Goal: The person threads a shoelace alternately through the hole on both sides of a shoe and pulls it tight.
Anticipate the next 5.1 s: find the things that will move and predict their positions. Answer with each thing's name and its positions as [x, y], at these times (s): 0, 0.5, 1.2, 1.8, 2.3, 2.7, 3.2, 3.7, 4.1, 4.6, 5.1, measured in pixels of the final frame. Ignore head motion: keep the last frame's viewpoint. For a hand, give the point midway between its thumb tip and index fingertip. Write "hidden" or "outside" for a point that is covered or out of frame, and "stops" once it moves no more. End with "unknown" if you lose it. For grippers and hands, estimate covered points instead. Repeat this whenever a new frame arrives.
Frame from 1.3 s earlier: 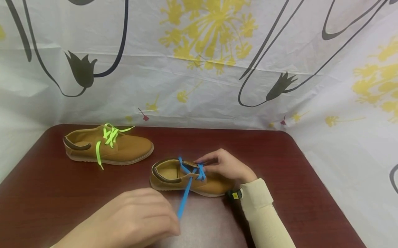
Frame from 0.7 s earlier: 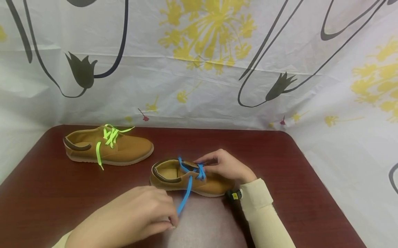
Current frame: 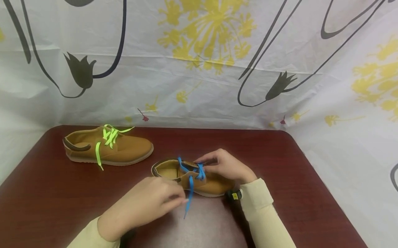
left hand: [188, 202] [183, 168] [178, 170] [186, 158] [178, 144] [190, 153] [193, 166] stops
right hand: [201, 167] [204, 165] [196, 164] [194, 168] [194, 166] [198, 162] [197, 159] [196, 157] [197, 158] [197, 159] [199, 153]

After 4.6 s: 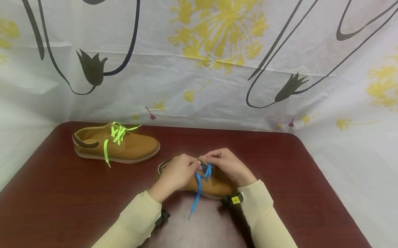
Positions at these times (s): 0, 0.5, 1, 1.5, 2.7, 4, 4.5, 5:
left hand: [203, 166] [200, 166] [199, 161] [200, 164] [200, 164] [196, 166] [193, 167] [189, 175]
right hand: [204, 159] [206, 154] [205, 151] [204, 161] [213, 132] [215, 136] [220, 154] [221, 182]

